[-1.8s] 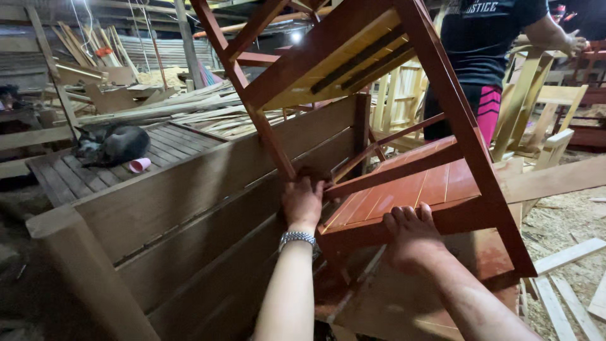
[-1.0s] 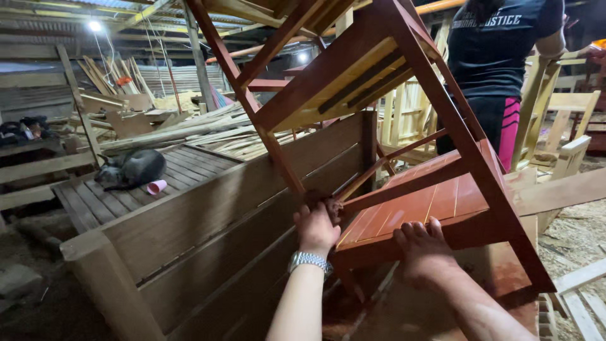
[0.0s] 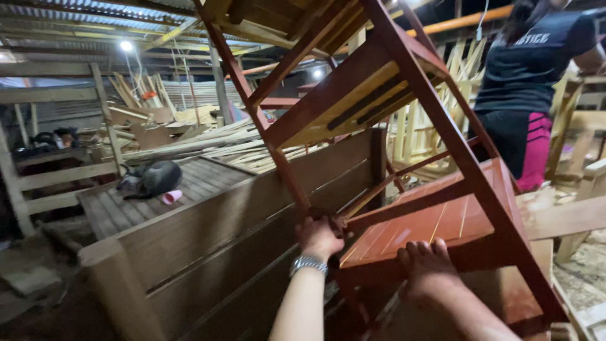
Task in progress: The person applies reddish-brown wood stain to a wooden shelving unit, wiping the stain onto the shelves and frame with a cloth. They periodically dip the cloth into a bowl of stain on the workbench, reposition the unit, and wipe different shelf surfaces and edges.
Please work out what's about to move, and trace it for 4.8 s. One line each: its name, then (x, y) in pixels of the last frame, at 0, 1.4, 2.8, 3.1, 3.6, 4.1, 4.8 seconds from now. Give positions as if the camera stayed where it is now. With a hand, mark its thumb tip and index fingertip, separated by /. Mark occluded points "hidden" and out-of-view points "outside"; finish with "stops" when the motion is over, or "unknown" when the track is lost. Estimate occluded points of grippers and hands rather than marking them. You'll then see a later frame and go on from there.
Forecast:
reddish-brown wooden shelving unit: (377, 118) (381, 115) (375, 117) (367, 109) (361, 110) (361, 104) (361, 115)
dark stain-soaked cloth: (329, 224) (340, 261) (342, 266) (335, 299) (326, 200) (360, 207) (389, 234)
left hand: (342, 242)/(328, 226) (333, 264)/(331, 239) (352, 270)/(342, 250) (324, 270)/(322, 264) (322, 191)/(333, 193) (346, 211)/(346, 202) (375, 240)/(363, 220)
right hand: (406, 290)/(404, 253) (400, 297)/(400, 252) (401, 298)/(394, 252) (398, 290)/(388, 248) (380, 245)/(385, 223) (363, 196)/(373, 181) (373, 201)/(389, 181)

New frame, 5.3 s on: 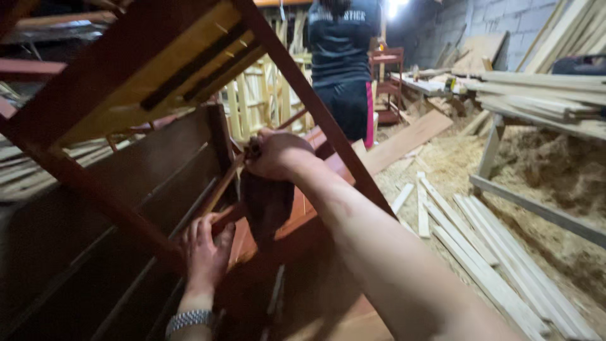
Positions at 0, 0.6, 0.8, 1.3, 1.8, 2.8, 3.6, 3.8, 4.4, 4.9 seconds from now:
reddish-brown wooden shelving unit: (194, 90) (182, 94) (176, 93) (192, 93) (198, 86) (293, 64) (261, 74) (253, 77) (260, 86) (295, 83)
dark stain-soaked cloth: (265, 197) (265, 203) (269, 201) (278, 197) (297, 194) (367, 186) (303, 204) (300, 205) (309, 211) (285, 246)
left hand: (231, 226)/(214, 214) (216, 221)/(219, 219) (227, 219)/(218, 213) (235, 210)/(214, 211) (253, 212)/(228, 210) (255, 187)/(248, 178) (230, 196)/(197, 187) (228, 199)/(196, 189) (242, 216)/(208, 213) (259, 212)/(261, 201)
right hand: (240, 167)/(257, 148) (246, 170)/(254, 155) (250, 165)/(259, 152) (267, 160)/(267, 151) (285, 160)/(291, 150) (356, 154)/(356, 146) (289, 177)/(291, 157) (285, 178)/(287, 156) (291, 183)/(294, 160) (269, 223)/(271, 206)

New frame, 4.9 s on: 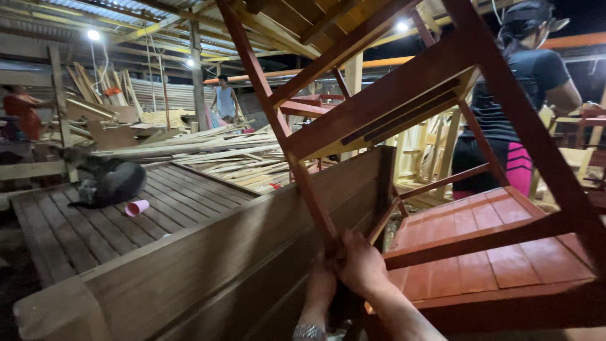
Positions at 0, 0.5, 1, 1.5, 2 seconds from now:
reddish-brown wooden shelving unit: (398, 128) (441, 122) (498, 124) (560, 135) (548, 91)
dark stain-soaked cloth: (345, 289) (357, 233) (424, 317) outside (441, 246)
left hand: (329, 243)/(336, 234) (389, 281)/(377, 273) outside/(444, 327) outside/(505, 309) (431, 232)/(404, 226)
right hand: (336, 258)/(344, 242) (334, 194)/(352, 156) (420, 293)/(417, 260) outside/(574, 286) (556, 142)/(542, 91)

